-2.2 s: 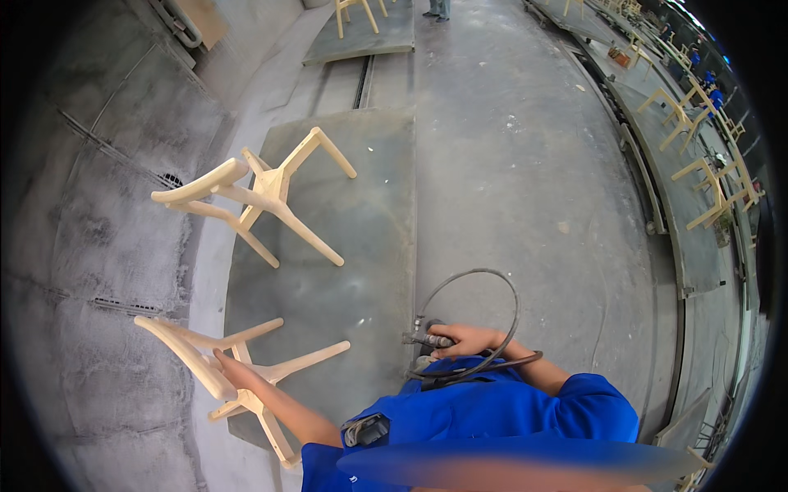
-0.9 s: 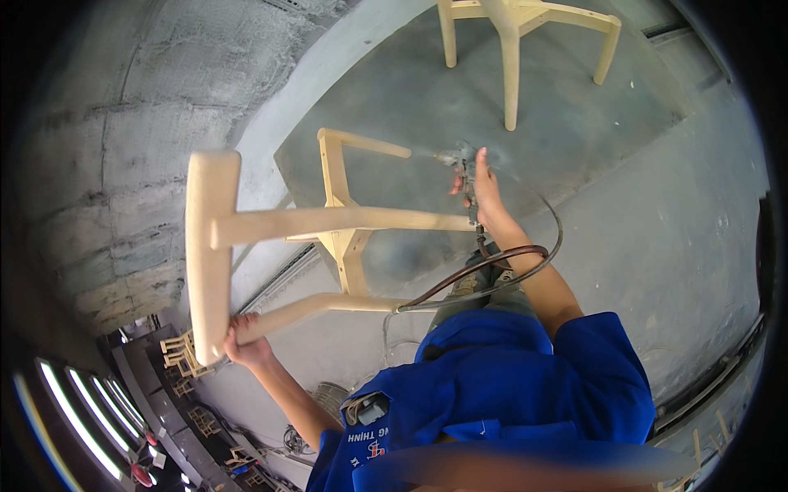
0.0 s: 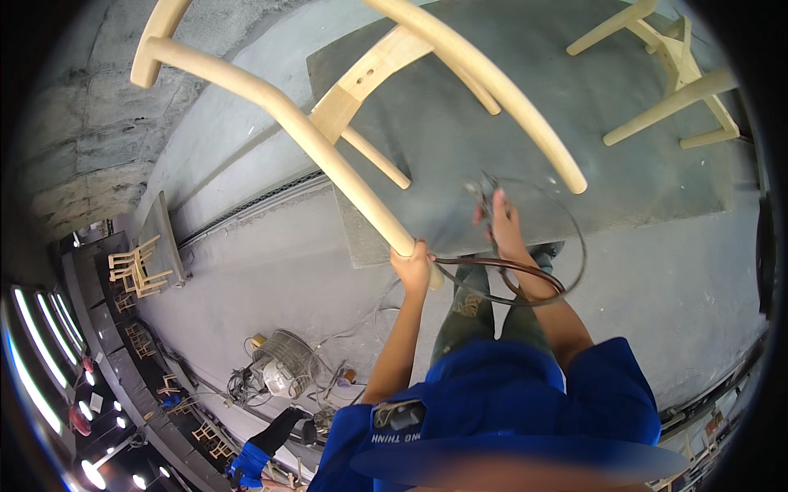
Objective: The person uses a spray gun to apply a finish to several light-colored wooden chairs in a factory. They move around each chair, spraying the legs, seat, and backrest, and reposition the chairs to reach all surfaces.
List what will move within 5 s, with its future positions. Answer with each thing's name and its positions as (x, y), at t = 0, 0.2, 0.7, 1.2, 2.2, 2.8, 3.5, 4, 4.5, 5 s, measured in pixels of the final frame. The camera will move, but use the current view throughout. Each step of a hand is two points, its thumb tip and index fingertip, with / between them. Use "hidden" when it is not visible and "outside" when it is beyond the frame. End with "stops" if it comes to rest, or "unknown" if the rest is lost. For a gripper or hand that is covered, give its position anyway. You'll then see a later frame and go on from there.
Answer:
light wooden chair frame: (357, 89) (333, 76) (323, 73) (316, 77) (305, 88) (319, 116) (354, 107) (328, 138) (345, 86) (359, 131)
metal spray gun: (488, 200) (425, 152) (448, 199) (447, 112) (368, 196) (248, 185) (44, 316) hidden (625, 308) (695, 364)
grey and brown spray hoses: (511, 267) (471, 222) (478, 274) (460, 247) (445, 359) (416, 412) outside (511, 456) (550, 404) (549, 477)
left hand: (421, 240)/(416, 241) (397, 223)/(395, 224) (373, 203)/(372, 203) (366, 201)/(363, 203) (364, 219)/(360, 218) (403, 247)/(395, 243) (426, 264)/(414, 251) (358, 237)/(340, 222) (332, 149)/(317, 148) (338, 201)/(323, 194)
right hand: (497, 191)/(479, 207) (444, 136)/(417, 156) (464, 190)/(441, 202) (446, 116)/(439, 124) (375, 216)/(376, 204) (266, 251)/(279, 176) unknown

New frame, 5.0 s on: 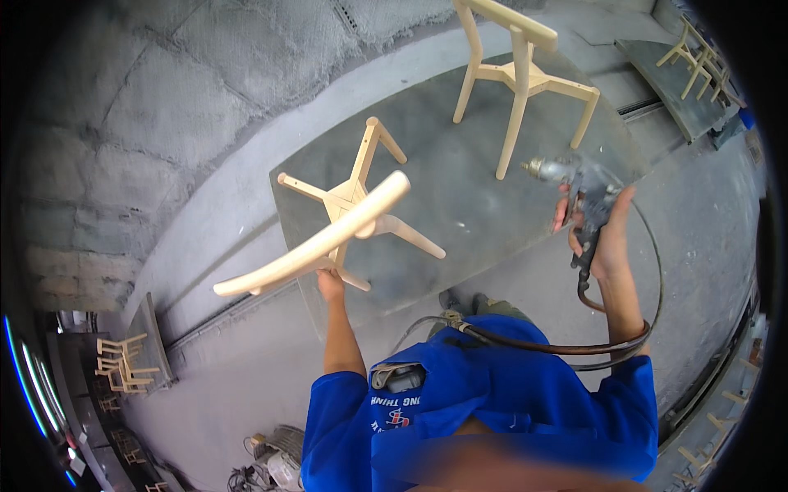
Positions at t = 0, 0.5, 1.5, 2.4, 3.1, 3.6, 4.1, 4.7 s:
light wooden chair frame: (347, 203) (355, 216) (355, 216) (355, 216) (355, 216) (354, 219) (342, 247) (367, 192)
metal spray gun: (585, 197) (554, 235) (436, 320) (382, 390) (399, 464) (415, 391) (494, 331) (524, 300)
grey and brown spray hoses: (560, 349) (551, 357) (418, 434) (363, 470) outside (415, 453) (452, 433) (490, 410)
left hand: (334, 264)/(321, 260) (436, 330)/(442, 335) (349, 431)/(335, 416) (316, 433)/(315, 414) (321, 409)/(329, 388) (220, 293)/(231, 275) (326, 361)/(294, 321) (428, 332)/(433, 319)
right hand: (635, 182)/(561, 189) (594, 212)/(535, 235) (462, 316)/(429, 318) (417, 403)/(366, 377) outside/(412, 437) (420, 399)/(418, 388) (501, 353)/(506, 316) (560, 344)/(526, 275)

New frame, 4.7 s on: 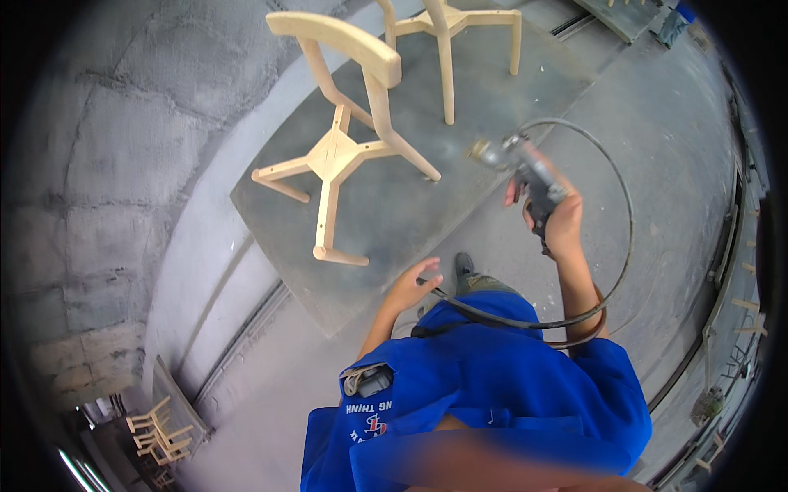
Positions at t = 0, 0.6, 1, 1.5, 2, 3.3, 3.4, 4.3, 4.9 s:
light wooden chair frame: (335, 154) (335, 154) (335, 154) (335, 154) (335, 154) (335, 154) (335, 154) (329, 214) (324, 177)
metal spray gun: (527, 170) (488, 190) (455, 211) (347, 254) (388, 259) (351, 234) (354, 234) (515, 265) (522, 278)
grey and brown spray hoses: (536, 325) (499, 299) (461, 332) (370, 410) (374, 408) (386, 309) (389, 305) (487, 339) (490, 354)
left hand: (439, 273)/(439, 260) (418, 326)/(407, 311) (373, 356)/(365, 340) (307, 368)/(307, 349) (322, 384)/(322, 360) (354, 325)/(347, 319) (351, 320)/(345, 315) (346, 285)/(355, 288) (382, 199)/(395, 206)
right hand: (585, 196)/(518, 151) (506, 173)/(485, 186) (447, 211)/(457, 207) (350, 271)/(338, 241) (384, 267)/(397, 246) (364, 221)/(345, 232) (367, 221)/(351, 232) (518, 258)/(511, 264) (540, 273)/(519, 274)

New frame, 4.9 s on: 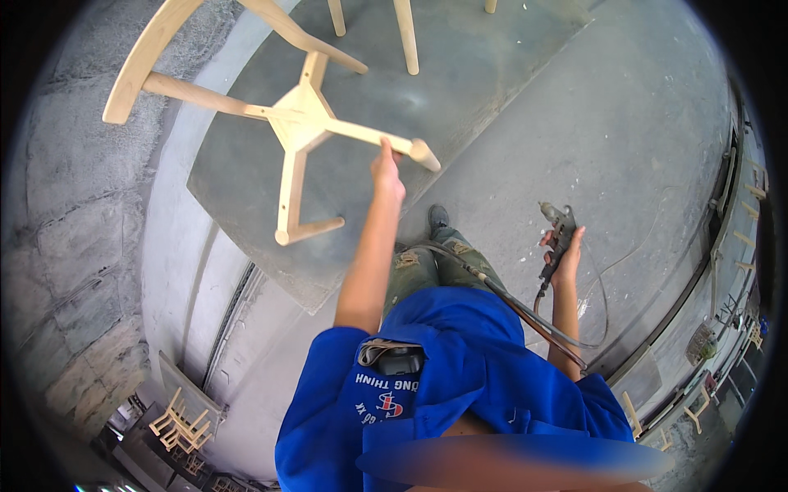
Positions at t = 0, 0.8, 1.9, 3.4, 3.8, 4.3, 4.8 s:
light wooden chair frame: (300, 118) (271, 108) stops
metal spray gun: (560, 229) (483, 172) (343, 199) (252, 272) (219, 230) (237, 187) (162, 188)
grey and brown spray hoses: (529, 317) (468, 281) (409, 378) (313, 426) (292, 394) (288, 304) (272, 389)
left hand: (381, 137)/(396, 143) (375, 278)/(379, 292) (335, 363)/(332, 342) (247, 374)/(249, 362) (238, 361)/(250, 360) (244, 367)/(254, 364) (262, 369)/(246, 346)
right hand: (583, 225)/(555, 222) (502, 160)/(478, 168) (339, 208)/(350, 214) (250, 283)/(260, 268) (219, 242)/(225, 224) (236, 194)/(242, 180) (168, 199)/(159, 180)

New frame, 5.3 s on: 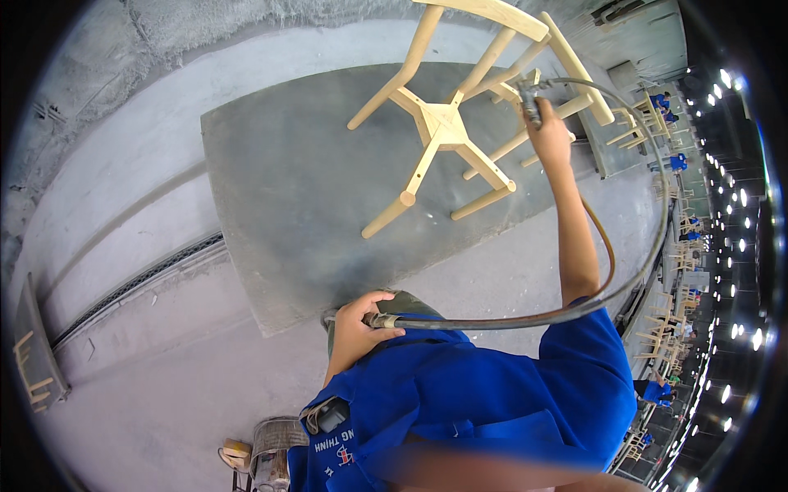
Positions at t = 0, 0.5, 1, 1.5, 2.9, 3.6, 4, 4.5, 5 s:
metal spray gun: (529, 102) (507, 204) (454, 205) (446, 205) (517, 29) (617, 62) (584, 129) (537, 264) (537, 248)
grey and brown spray hoses: (529, 321) (521, 319) (479, 293) (484, 284) (585, 267) (573, 268) (563, 308) (537, 356) (571, 349)
left hand: (404, 333)/(390, 297) (452, 313)/(438, 282) (464, 294)/(446, 272) (472, 279)/(458, 262) (449, 284)/(440, 255) (443, 288)/(434, 271) (471, 313)/(467, 289) (519, 339)/(520, 318) (543, 351)/(543, 328)
right hand: (521, 111)/(534, 101) (510, 200)/(498, 209) (474, 216)/(451, 200) (468, 206)/(444, 201) (518, 37)/(512, 13) (620, 49)/(613, 53) (616, 132)/(579, 129) (555, 263)/(535, 259) (543, 259)/(537, 241)

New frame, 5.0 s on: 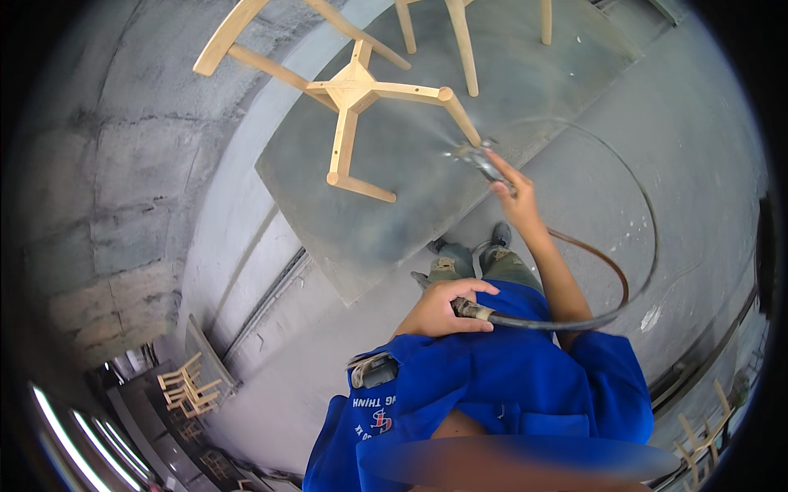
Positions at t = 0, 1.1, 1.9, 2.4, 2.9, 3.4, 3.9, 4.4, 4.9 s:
light wooden chair frame: (461, 18) (461, 18) outside outside outside outside outside outside outside
metal spray gun: (484, 164) (640, 254) (675, 128) (658, 77) (664, 43) outside (654, 9) (686, 44) (654, 5)
grey and brown spray hoses: (566, 325) (588, 264) (652, 144) (662, 116) (682, 87) (665, 42) (677, 55) (697, 91) (703, 59)
left hand: (484, 326)/(490, 290) (591, 66)/(543, 15) outside outside outside unknown
right hand: (494, 179)/(490, 152) (647, 253)/(638, 252) (680, 124)/(674, 131) (661, 71)/(657, 79) (673, 37)/(659, 45) outside (662, 3)/(650, 10) unknown

